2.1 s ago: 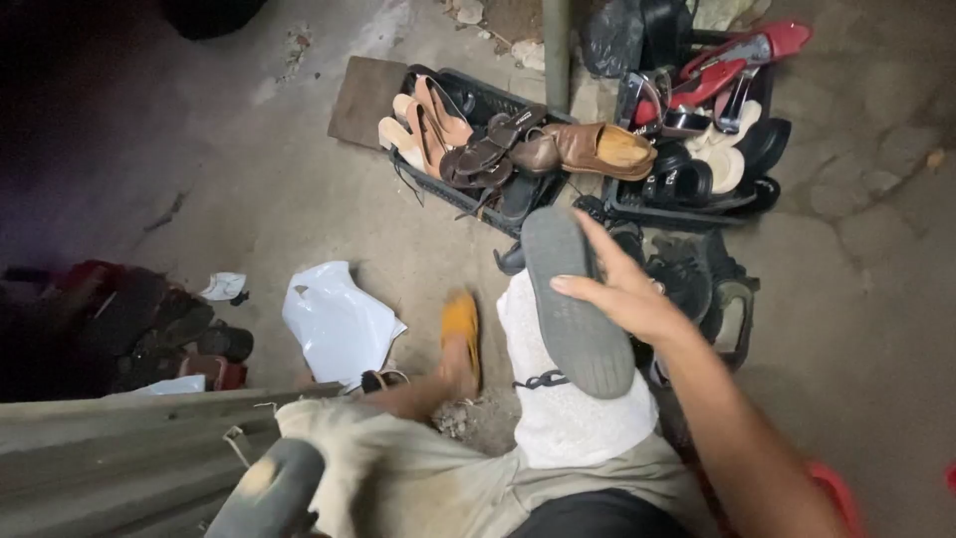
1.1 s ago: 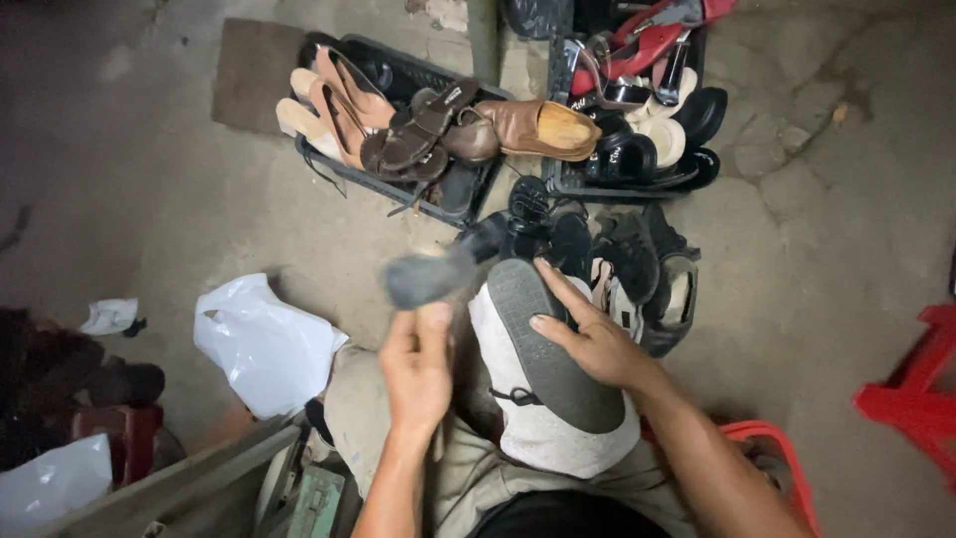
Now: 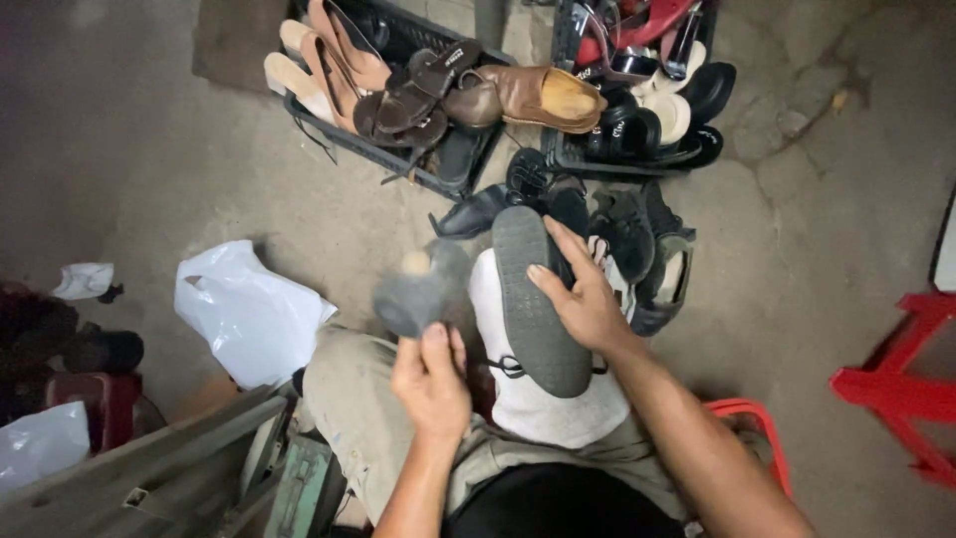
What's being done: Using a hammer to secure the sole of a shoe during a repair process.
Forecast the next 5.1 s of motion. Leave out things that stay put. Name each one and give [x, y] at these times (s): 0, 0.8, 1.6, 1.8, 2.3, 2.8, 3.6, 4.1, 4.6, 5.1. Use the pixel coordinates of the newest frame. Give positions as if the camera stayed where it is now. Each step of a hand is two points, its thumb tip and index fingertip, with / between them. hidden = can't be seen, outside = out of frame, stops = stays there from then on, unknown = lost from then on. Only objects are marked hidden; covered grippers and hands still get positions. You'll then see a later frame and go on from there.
black sneaker with gray sole: [538, 303] [543, 258] [561, 240] [572, 246] [579, 254] [582, 251] [564, 299] [532, 271] [543, 270] [514, 232]
rubber mallet with wooden handle: [421, 290] [410, 274] [491, 326] [476, 347] [501, 336] [449, 307] [431, 297] [369, 259] [486, 295] [458, 264]
left hand: [435, 330]/[454, 345] [426, 311]/[453, 332] [487, 361]/[495, 375] [475, 394]/[492, 408] [495, 368]/[493, 342] [454, 345]/[466, 377] [430, 324]/[457, 356] [385, 295]/[419, 324] [483, 329]/[484, 321] [463, 294]/[467, 305]
right hand: [534, 269]/[546, 219] [519, 198]/[544, 149] [577, 184]/[614, 164] [608, 195]/[637, 177] [638, 202]/[652, 207] [626, 214]/[665, 205] [604, 337]/[602, 287] [575, 285]/[572, 259] [570, 295]/[581, 286] [532, 233]/[545, 200]

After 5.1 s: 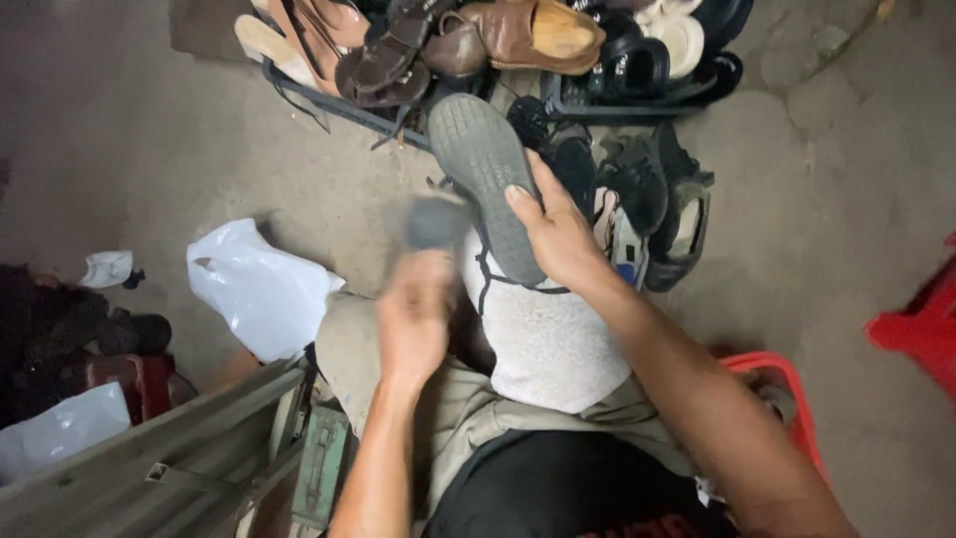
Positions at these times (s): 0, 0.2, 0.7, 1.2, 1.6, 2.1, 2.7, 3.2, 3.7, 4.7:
black sneaker with gray sole: [493, 187] [491, 190] [492, 181] [479, 202] [517, 169] [525, 169] [560, 205] [546, 242] [517, 253] [505, 261]
rubber mallet with wooden handle: [430, 227] [368, 232] [409, 275] [481, 284] [426, 316] [468, 297] [457, 316] [454, 293] [417, 247] [463, 271]
left hand: [437, 259]/[445, 271] [382, 274]/[406, 271] [420, 317]/[446, 336] [469, 325]/[474, 307] [431, 367]/[441, 381] [461, 337]/[468, 312] [451, 360]/[456, 399] [449, 333]/[443, 305] [418, 279]/[430, 268] [451, 317]/[454, 351]
right hand: [510, 186]/[526, 148] [508, 190]/[527, 148] [505, 177]/[524, 138] [430, 185]/[440, 168] [518, 135]/[528, 119] [541, 143]/[570, 108] [596, 179]/[612, 161] [573, 293]/[535, 203] [554, 299]/[545, 243] [541, 289]/[527, 239]

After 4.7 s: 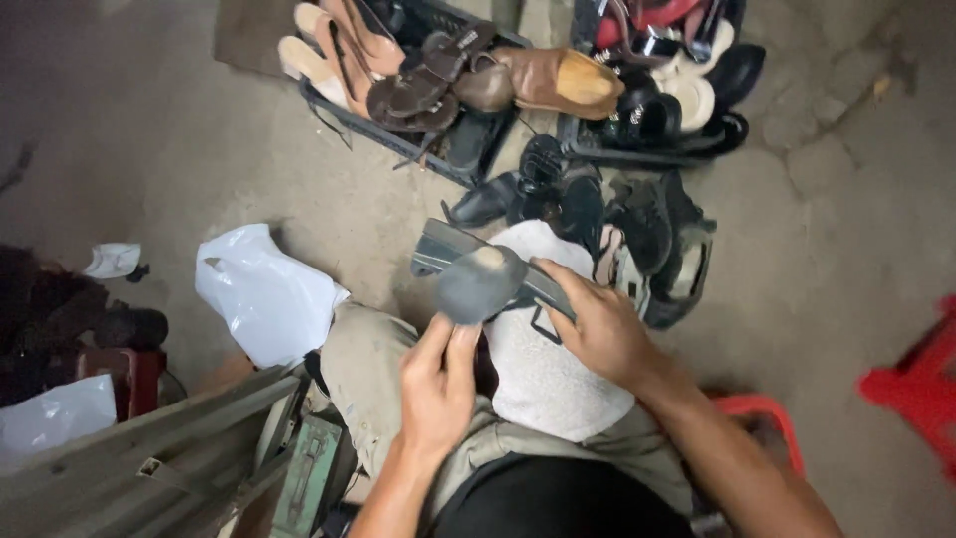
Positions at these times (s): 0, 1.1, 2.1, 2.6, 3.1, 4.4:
black sneaker with gray sole: [515, 281] [563, 305] [557, 319] [567, 330] [589, 328] [582, 320]
rubber mallet with wooden handle: [480, 285] [487, 269] [483, 317] [508, 334] [543, 312] [541, 324]
left hand: [465, 328]/[464, 361] [479, 307]/[483, 290] [464, 354]/[475, 392] [490, 385]/[513, 377] [526, 353]/[538, 366] [521, 361]/[508, 314]
right hand: [548, 310]/[539, 261] [616, 350]/[616, 299] [572, 319]/[561, 278] [549, 319]/[564, 273] [609, 328]/[646, 283] [615, 328]/[617, 306]

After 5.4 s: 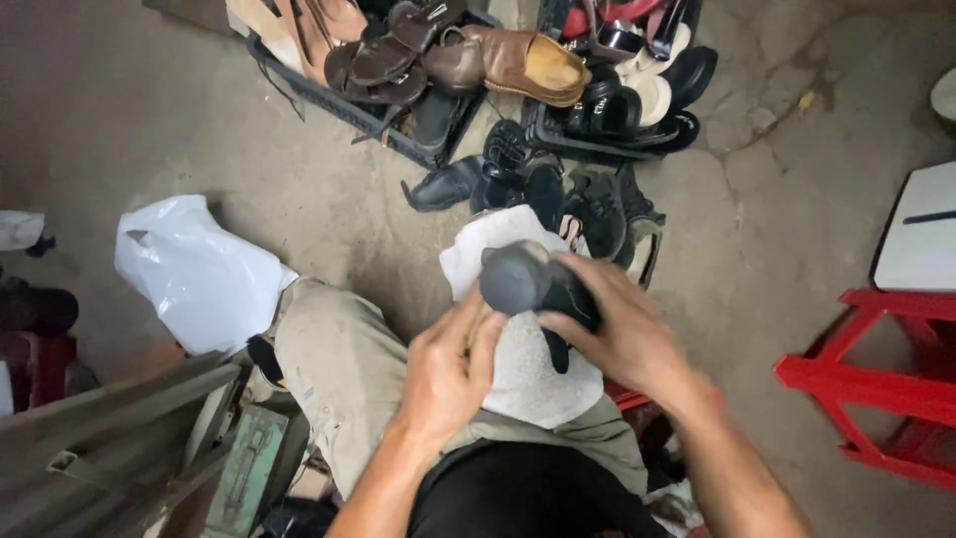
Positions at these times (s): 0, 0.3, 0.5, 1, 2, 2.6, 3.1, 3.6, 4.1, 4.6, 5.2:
black sneaker with gray sole: [565, 299] [533, 289] [525, 286] [529, 281] [585, 306] [546, 294] [547, 294] [543, 296] [545, 286] [550, 252] [526, 265]
rubber mallet with wooden handle: [515, 279] [469, 271] [444, 279] [437, 297] [512, 293] [459, 275] [447, 269] [430, 266] [477, 284] [488, 289] [433, 360]
left hand: [497, 319]/[487, 268] [460, 311]/[460, 345] [440, 320]/[454, 348] [418, 349]/[395, 392] [492, 327]/[499, 347] [454, 296]/[457, 299] [443, 302]/[440, 330] [430, 292]/[444, 333] [456, 316]/[449, 336] [474, 319]/[475, 295] [431, 402]/[437, 391]
right hand: [546, 319]/[555, 259] [526, 297]/[526, 253] [522, 305]/[530, 257] [543, 284]/[549, 247] [638, 333]/[626, 280] [599, 315]/[593, 278] [622, 314]/[617, 275] [623, 305]/[615, 272] [636, 319]/[611, 263] [620, 247]/[642, 177] [586, 221]/[549, 193]

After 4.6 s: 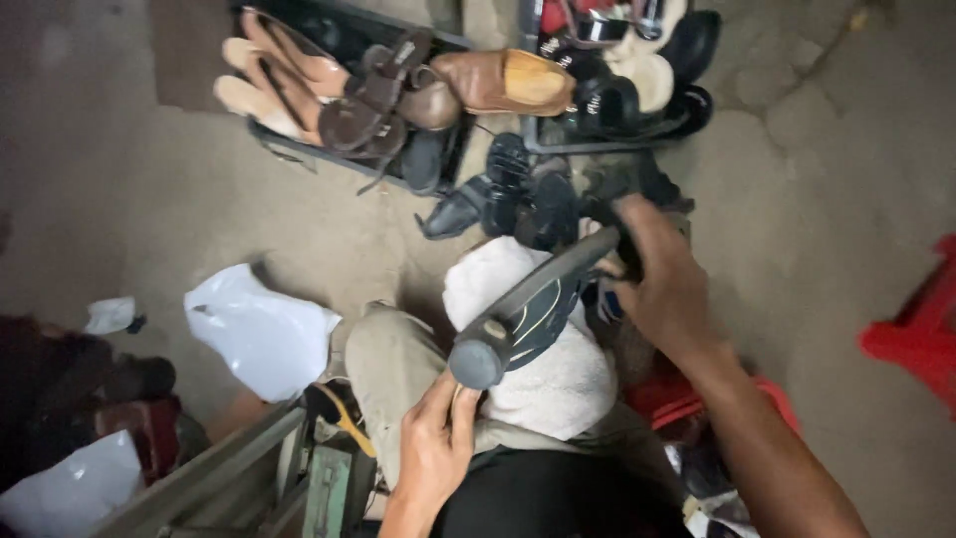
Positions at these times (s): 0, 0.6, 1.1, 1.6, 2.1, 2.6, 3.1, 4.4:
black sneaker with gray sole: [541, 299] [517, 319] [493, 339] [505, 353] [461, 367] [479, 343] [475, 342] [485, 339]
rubber mallet with wooden handle: [480, 356] [433, 440] [451, 441] [483, 487] [338, 432] [402, 344] [365, 309] [366, 308]
left hand: [468, 393]/[469, 362] [437, 484]/[443, 468] [452, 484]/[443, 439] [475, 521]/[472, 498] [339, 486]/[359, 462] [407, 384]/[411, 389] [366, 332]/[382, 334] [374, 345]/[391, 343]
right hand: [617, 278]/[623, 207] [566, 271]/[527, 242] [502, 289]/[508, 265] [508, 368]/[534, 307] [444, 356]/[437, 294] [470, 334]/[458, 272] [453, 334]/[439, 276] [526, 385]/[524, 307]

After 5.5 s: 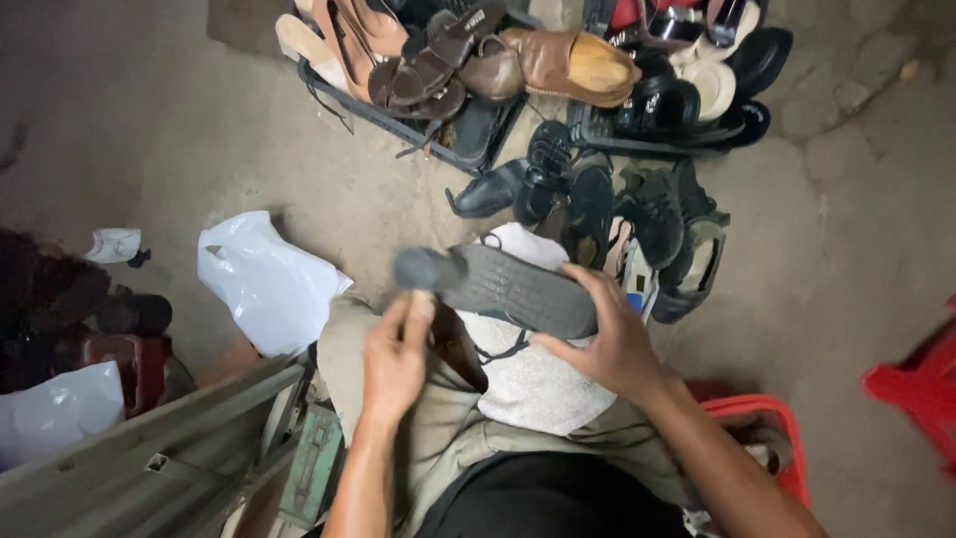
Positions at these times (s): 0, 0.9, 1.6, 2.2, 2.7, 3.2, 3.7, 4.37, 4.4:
black sneaker with gray sole: [517, 293] [511, 292] [485, 291] [467, 287] [464, 288] [475, 275] [486, 279] [497, 280] [496, 281]
rubber mallet with wooden handle: [429, 271] [467, 284] [428, 282] [472, 294] [507, 328] [486, 349] [437, 317] [248, 306] [214, 318]
left hand: [424, 294]/[436, 297] [468, 320]/[470, 308] [435, 310]/[449, 315] [463, 332]/[451, 359] [491, 367]/[486, 325] [473, 390]/[480, 402] [442, 357]/[452, 388] [324, 350]/[356, 376] [288, 366]/[326, 393]
right hand: [539, 342]/[564, 266] [521, 323]/[532, 263] [504, 342]/[501, 265] [492, 337]/[493, 265] [495, 328]/[495, 265] [506, 319]/[518, 255] [512, 330]/[529, 258] [522, 340]/[551, 266] [522, 342]/[550, 268]

